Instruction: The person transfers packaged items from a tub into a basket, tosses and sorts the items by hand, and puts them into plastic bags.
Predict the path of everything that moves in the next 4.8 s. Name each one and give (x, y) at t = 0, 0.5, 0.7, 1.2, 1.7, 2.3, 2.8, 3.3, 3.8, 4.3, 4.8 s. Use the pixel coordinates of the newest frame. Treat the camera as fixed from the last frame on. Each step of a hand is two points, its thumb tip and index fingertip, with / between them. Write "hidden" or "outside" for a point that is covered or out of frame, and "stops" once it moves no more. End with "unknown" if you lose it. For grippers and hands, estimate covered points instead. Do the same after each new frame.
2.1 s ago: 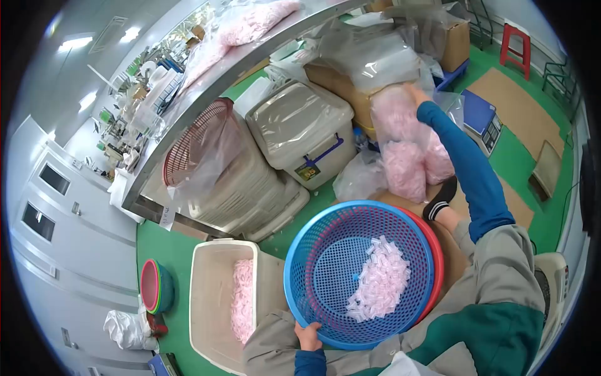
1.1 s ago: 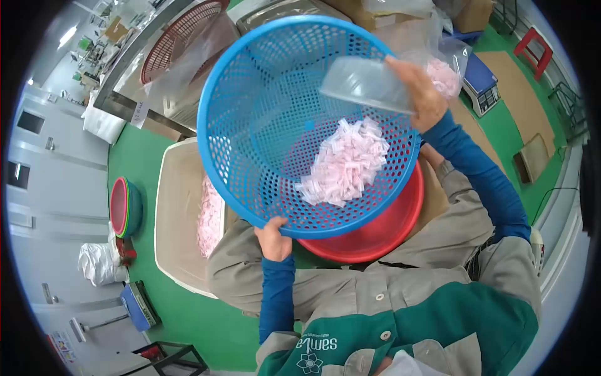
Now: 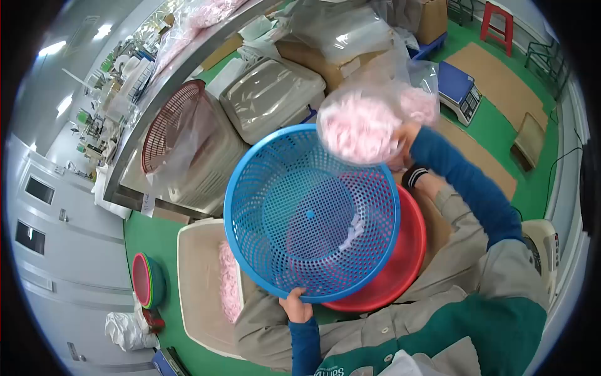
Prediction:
blue perforated basket: (312, 213) (308, 213) (302, 205) (314, 216) (359, 243) (358, 243) (358, 237) stops
clear plastic bowl: (360, 125) (366, 79) (343, 51) (344, 228) (354, 51) (369, 218) (370, 261) stops
crumpled clear plastic bag: (335, 149) (335, 149) (335, 149) (335, 149) (335, 149) (335, 149) (335, 149) (327, 150) (327, 155) (329, 156) (320, 150)
small heap of pink packets: (359, 126) (373, 112) (373, 112) (373, 112) hidden hidden hidden hidden hidden hidden hidden
left hand: (303, 289)/(287, 272) (298, 289)/(283, 275) (293, 286)/(277, 272) (299, 286)/(285, 271) (315, 285)/(302, 276) (319, 286)/(308, 275) (335, 279)/(329, 265) (339, 273)/(333, 259) (343, 275)/(337, 261) stops
right hand: (393, 141)/(385, 135) (383, 79)/(361, 65) (378, 70)/(355, 45) (362, 233)/(354, 221) (387, 65)/(371, 36) (384, 203)/(378, 183) (346, 153)/(341, 146) (298, 173)/(299, 156) (347, 148)/(346, 145) (354, 145)/(353, 142) (340, 133)/(339, 131)

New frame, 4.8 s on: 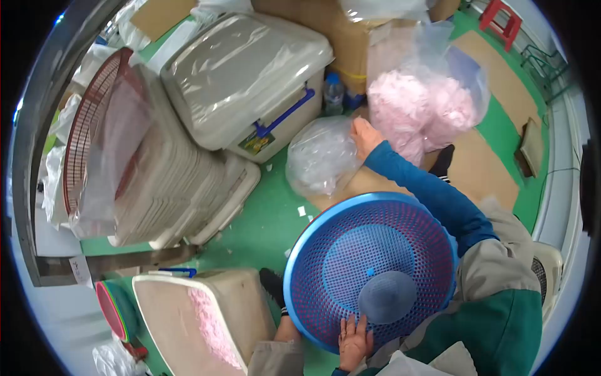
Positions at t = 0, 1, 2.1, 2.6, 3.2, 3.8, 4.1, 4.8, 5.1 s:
clear bag of pink packets: (398, 106) (406, 117) (426, 117) (401, 111) (391, 113) (390, 119) (390, 135) (385, 126) (386, 123)
crumpled clear plastic bag: (323, 156) (329, 160) (329, 160) (307, 162) (307, 158) (288, 170) (296, 170) stops
left hand: (373, 331)/(365, 314) (376, 320)/(368, 307) (422, 74)/(418, 73) (348, 145)/(333, 124) (269, 172)/(265, 168) (338, 150)/(337, 148) (350, 148)/(351, 141) (365, 89)/(359, 79) (395, 98)/(386, 66)
right hand: (358, 133)/(356, 128) (444, 133)/(445, 127) (480, 99)/(478, 101) (455, 101)/(454, 104) (448, 70)/(448, 76) (440, 67)/(443, 75) (490, 123)/(486, 110) (450, 122)/(455, 120) (460, 124)/(464, 119)

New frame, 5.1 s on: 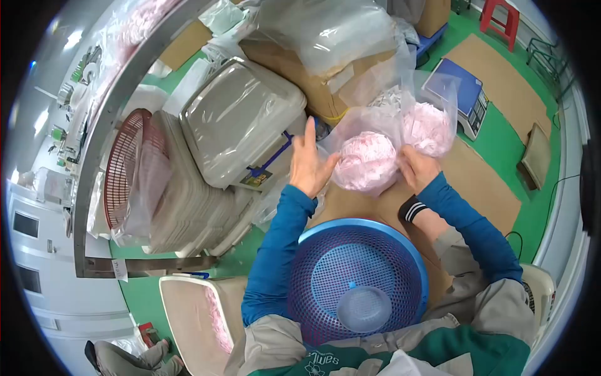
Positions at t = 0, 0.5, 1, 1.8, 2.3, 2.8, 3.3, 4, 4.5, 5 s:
clear plastic bowl: (364, 309) (364, 309) (364, 309) (364, 309) (348, 301) (194, 354) (211, 337) (239, 344) (220, 351) (219, 367)
beige plastic tub: (205, 322) (205, 322) (205, 322) (208, 342) (208, 349) (215, 375) (220, 362) stops
clear bag of pink packets: (365, 155) (371, 142) (366, 149) stops
heap of pink packets: hidden hidden hidden hidden hidden hidden hidden (273, 308) (250, 303) (294, 257)
left hand: (332, 152)/(322, 127) (338, 106)/(336, 109) (303, 297)/(299, 285) outside/(245, 375) outside/(249, 375) outside (241, 360)/(232, 361) (238, 346)/(235, 343) outside/(188, 375) outside/(196, 374)
right hand: (400, 164)/(405, 158) (409, 143)/(413, 141) (393, 168)/(380, 162) (388, 280)/(386, 255) (367, 294)/(363, 287) (229, 343)/(202, 320) (226, 325)/(214, 334) (241, 341)/(230, 330) (220, 334)/(212, 322) (240, 342)/(221, 328)

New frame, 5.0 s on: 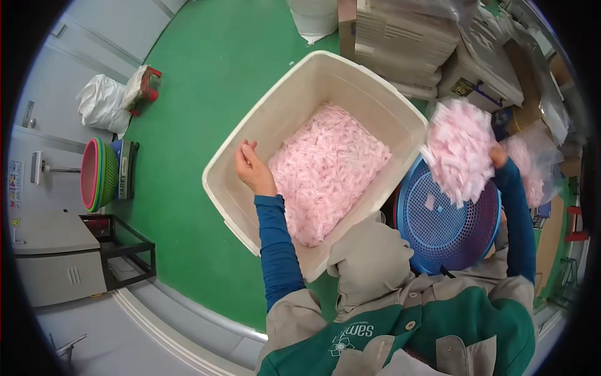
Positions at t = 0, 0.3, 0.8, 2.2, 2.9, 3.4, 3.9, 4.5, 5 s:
clear plastic bowl: (461, 153) (469, 173) (326, 108) (330, 144) (468, 174) (486, 188) (471, 199) (466, 223) (491, 218)
beige plastic tub: (315, 163) (315, 163) (315, 163) (315, 163) (315, 163) (325, 161) (309, 131) (297, 123) (297, 123)
heap of pink packets: (459, 150) (449, 205) (438, 214) stops
heap of pink packets: hidden hidden hidden (325, 146) (462, 173) (447, 222) hidden hidden hidden
left hand: (246, 147)/(248, 142) (251, 146)/(250, 142) (278, 171)/(259, 166) (265, 155)/(257, 152) (262, 154)/(265, 156) (336, 260)/(336, 237) (333, 197)/(338, 182) (381, 191)/(381, 188) (435, 196)/(439, 175)
right hand: (478, 155)/(471, 128) (496, 182)/(489, 158) (342, 123)/(323, 100) (352, 135)/(347, 136) (486, 172)/(484, 148) (494, 213)/(502, 185) (478, 216)/(482, 207) (466, 195)/(465, 190) (490, 208)/(486, 204)

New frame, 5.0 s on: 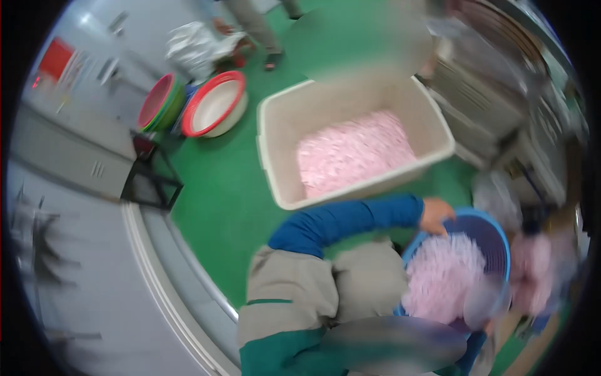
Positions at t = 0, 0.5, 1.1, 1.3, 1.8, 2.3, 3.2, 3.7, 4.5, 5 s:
blue perforated basket: (454, 271) (460, 278) (462, 267) (462, 267) (462, 267) (464, 266) (474, 261) (484, 264) (469, 264) (469, 262)
clear plastic bowl: (486, 303) (482, 307) (501, 295) (498, 298) (519, 324) hidden hidden hidden hidden hidden
heap of pink packets: (442, 277) (442, 277) (442, 277) (442, 277) (442, 277) (473, 271) (488, 269) (497, 280) (469, 276) (491, 263)
left hand: (440, 249)/(452, 232) (435, 258)/(424, 244) (421, 243)/(420, 231) (401, 273)/(404, 270) (400, 284)/(400, 279) (442, 254)/(443, 233) (437, 240)/(428, 238) (447, 245)/(446, 246) (440, 235)/(439, 240) (437, 224)/(437, 232)
right hand: (490, 294)/(489, 289) (499, 305)/(495, 299) (504, 303)/(502, 298) (505, 306)/(503, 301) (504, 336)/(503, 324) (494, 308)/(499, 307) (495, 326)/(496, 325) (502, 338)/(502, 333) (505, 306)/(498, 312) (508, 314)/(503, 313)

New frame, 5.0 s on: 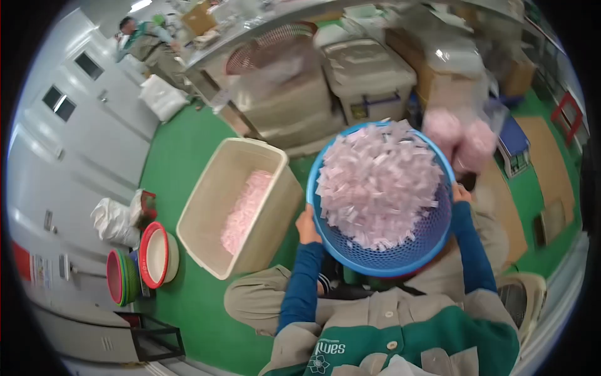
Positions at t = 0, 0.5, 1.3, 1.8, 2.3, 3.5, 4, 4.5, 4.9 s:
blue perforated basket: (380, 199) (379, 191) (383, 207) (383, 210) (383, 204) (386, 198) (382, 202) (383, 200) (383, 184)
heap of pink packets: (379, 183) (380, 182) (382, 218) (383, 216) (386, 198) (386, 206) (382, 211) (384, 211) (384, 180)
left hand: (305, 208)/(313, 211) (301, 211)/(309, 210) (309, 207)/(316, 205) (311, 209)/(318, 209) (310, 203)/(317, 204) (328, 226)/(327, 216) stops
right hand: (455, 184)/(455, 189) (461, 190)/(458, 193) (460, 188)/(457, 193) (460, 191)/(457, 193) (461, 188)/(457, 192) (463, 182)/(463, 184) (457, 179)/(457, 183) (459, 176)/(458, 177) (461, 174)/(461, 173)

